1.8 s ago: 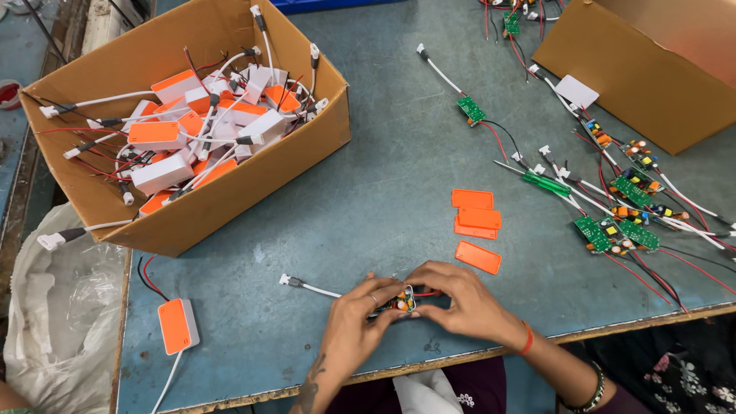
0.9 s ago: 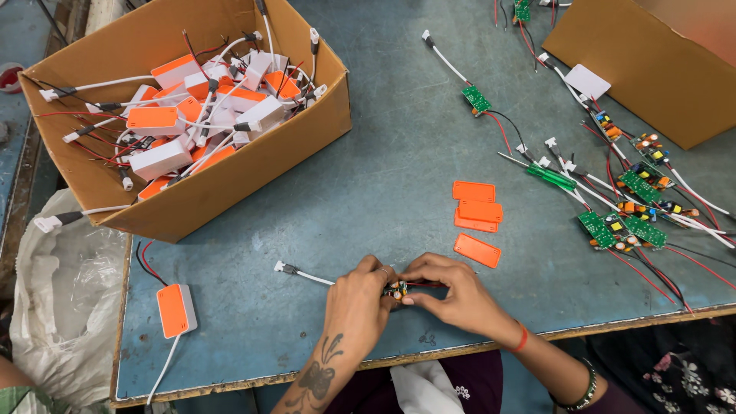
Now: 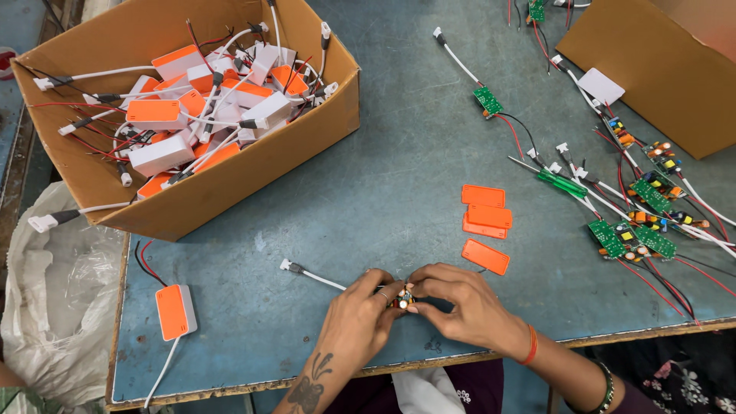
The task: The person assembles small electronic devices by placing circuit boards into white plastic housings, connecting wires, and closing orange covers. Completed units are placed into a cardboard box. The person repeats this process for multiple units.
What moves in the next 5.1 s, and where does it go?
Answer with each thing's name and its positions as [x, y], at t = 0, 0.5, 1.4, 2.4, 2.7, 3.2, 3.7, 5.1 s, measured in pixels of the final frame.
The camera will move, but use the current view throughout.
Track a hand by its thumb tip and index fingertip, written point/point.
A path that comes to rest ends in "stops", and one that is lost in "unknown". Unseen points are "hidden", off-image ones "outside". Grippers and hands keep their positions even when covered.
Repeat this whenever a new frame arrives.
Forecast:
green circuit board with white cable and black wire: [401, 298] [401, 291] [398, 298] [371, 263] [369, 202] [375, 177] [358, 168] [350, 159]
short red wire: [426, 289] [429, 286] [432, 277] [445, 232] [445, 232] [438, 231] [403, 207] [414, 213]
green circuit board with yellow transformer and wires: [607, 239] [607, 239] [607, 239] [607, 239] [607, 239] [607, 239] [607, 239] [637, 236]
left hand: [395, 310]/[402, 285] [402, 307]/[399, 276] [404, 308]/[402, 285] [371, 270]/[376, 258] [370, 199]/[371, 193] [383, 192]/[371, 167] [358, 166]/[353, 158] [390, 309]/[382, 268]
right hand: [413, 310]/[414, 295] [416, 304]/[412, 273] [433, 285]/[433, 263] [412, 311]/[411, 278] [427, 279]/[434, 256] [446, 238]/[443, 227] [428, 216]/[410, 192] [634, 249]/[646, 239]

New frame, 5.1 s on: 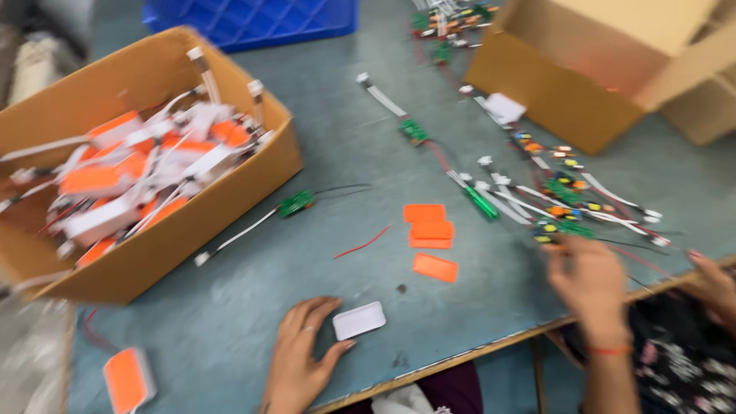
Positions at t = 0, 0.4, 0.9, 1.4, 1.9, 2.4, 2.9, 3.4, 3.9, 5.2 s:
white plastic housing: [359, 321] [344, 324] [340, 331] [334, 331] [333, 333] [329, 333] [331, 332] stops
green circuit board with yellow transformer and wires: [549, 233] [555, 209] [351, 321] [340, 324] stops
left hand: [348, 343]/[334, 303] [349, 337]/[331, 299] [352, 335]/[332, 317] [354, 336]/[291, 281] [352, 339]/[289, 282] [352, 340]/[291, 282] [354, 342]/[296, 283] [352, 340]/[310, 286] [344, 341]/[320, 295] [338, 312]/[340, 301]
right hand: [551, 244]/[559, 234] [573, 216]/[575, 210] [367, 322]/[358, 306] [360, 330]/[352, 308] [363, 332]/[353, 313] [361, 334]/[350, 316] [364, 337]/[355, 321] [368, 332]/[353, 318] [363, 331]/[353, 317] [376, 332]/[355, 322]

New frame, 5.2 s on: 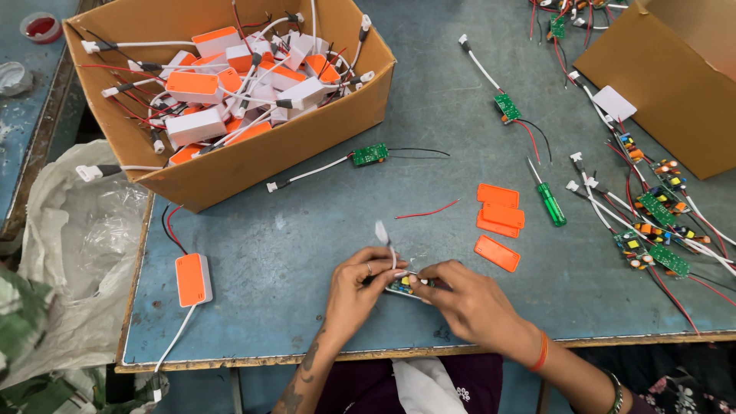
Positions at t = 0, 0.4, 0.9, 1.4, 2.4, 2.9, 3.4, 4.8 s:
left hand: [397, 271]/[400, 261] [410, 309]/[394, 253] [424, 311]/[393, 253] [418, 300]/[396, 255] [413, 296]/[403, 261] [414, 296]/[411, 264] [414, 298]/[423, 279] [415, 292]/[421, 281]
right hand: [430, 301]/[413, 285] [421, 305]/[420, 289] [418, 302]/[415, 291] [427, 289]/[421, 281] [419, 291]/[415, 278] [440, 309]/[436, 294] [445, 308]/[442, 305] [436, 309]/[435, 304]

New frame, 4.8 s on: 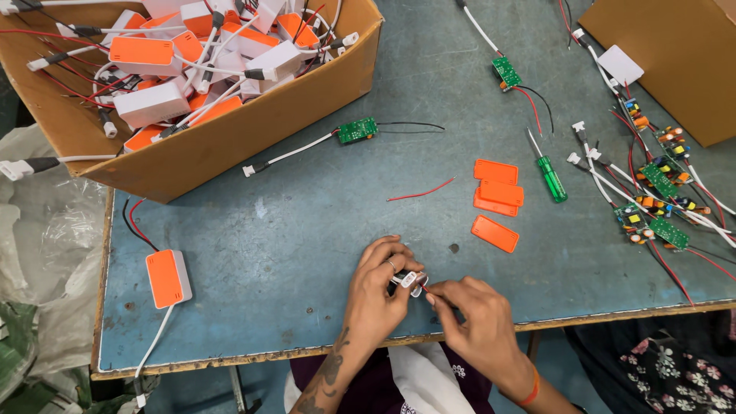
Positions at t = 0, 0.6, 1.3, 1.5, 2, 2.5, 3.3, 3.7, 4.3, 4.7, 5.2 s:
white plastic housing: [411, 282] [401, 282] [402, 285] [393, 282] [393, 281] [393, 281] [398, 281] [402, 280] [416, 288] [416, 288] [410, 290]
orange plastic cover: [495, 233] [495, 233] [495, 233] [495, 233] [495, 233] [495, 233] [495, 233] [495, 233] [492, 245] [501, 253] [413, 283]
left hand: [410, 279]/[417, 268] [411, 277]/[404, 246] [398, 282]/[410, 252] [383, 279]/[377, 228] [373, 252]/[371, 250] [386, 246]/[385, 242] [390, 242]/[377, 230] [387, 270]/[392, 248] [410, 305]/[405, 250] [410, 305]/[392, 235] [402, 301]/[396, 255]
right hand: [434, 297]/[432, 292] [417, 308]/[419, 304] [427, 313]/[426, 283] [442, 313]/[422, 283] [394, 324]/[395, 292] [404, 317]/[399, 296] [407, 302]/[409, 289] [451, 272]/[442, 254] [481, 252]/[494, 231] [499, 271]/[509, 237] [410, 302]/[408, 271]

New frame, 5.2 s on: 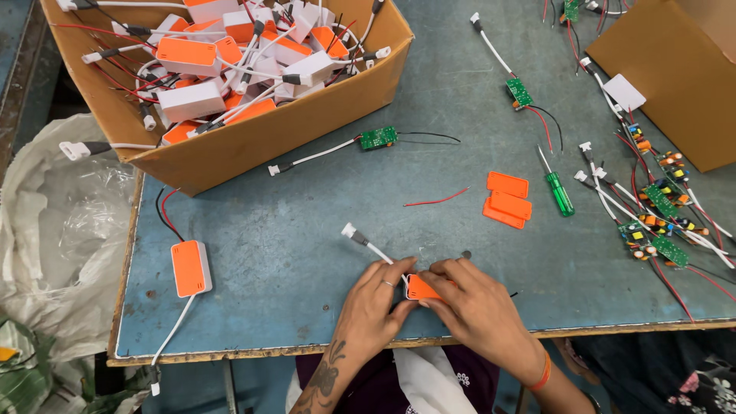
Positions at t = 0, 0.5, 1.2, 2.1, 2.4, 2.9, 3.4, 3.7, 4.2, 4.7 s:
white plastic housing: [423, 293] [425, 293] [431, 289] [423, 282] [395, 288] [389, 281] [381, 280] [387, 285] stops
orange plastic cover: [427, 287] [430, 285] [434, 285] [426, 278] [406, 289] [398, 282] [390, 280] [396, 287] [392, 286] [390, 288]
left hand: [415, 304]/[412, 259] [415, 303]/[406, 272] [411, 300]/[399, 271] [388, 297]/[348, 256] [401, 295]/[390, 261] [387, 286]/[379, 253] [383, 286]/[378, 255] [372, 273]/[381, 258] [352, 270]/[379, 258] [357, 269]/[379, 257]
right hand: [424, 305]/[423, 275] [444, 291]/[432, 273] [433, 301]/[424, 279] [432, 296]/[422, 265] [408, 303]/[406, 270] [402, 296]/[406, 266] [391, 297]/[393, 279] stops

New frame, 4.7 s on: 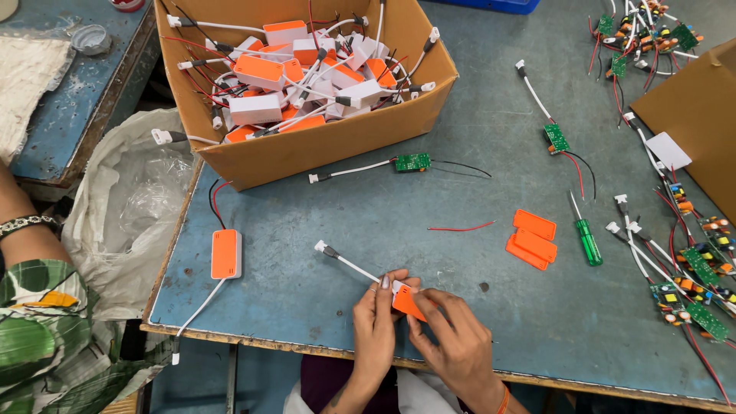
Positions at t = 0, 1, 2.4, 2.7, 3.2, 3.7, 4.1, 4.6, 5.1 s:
white plastic housing: [408, 300] [413, 302] [409, 292] [410, 292] [418, 299] [420, 296] [400, 192] [359, 45] [359, 45]
orange plastic cover: [413, 305] [414, 309] [407, 299] [410, 296] [419, 305] [425, 305] [400, 196] [356, 35] [356, 35]
left hand: [383, 281]/[406, 273] [401, 299]/[405, 275] [403, 291]/[395, 270] [397, 284]/[397, 269] [409, 290]/[410, 273] [411, 284]/[415, 271] [361, 174]/[372, 165] [307, 91]/[304, 76] [413, 222]/[415, 210]
right hand: [413, 317]/[418, 294] [432, 312]/[423, 293] [418, 314]/[415, 290] [424, 309]/[417, 293] [418, 308]/[417, 298] [420, 303]/[420, 291] [462, 279]/[450, 261] [458, 289]/[450, 283] [531, 247]/[558, 215]

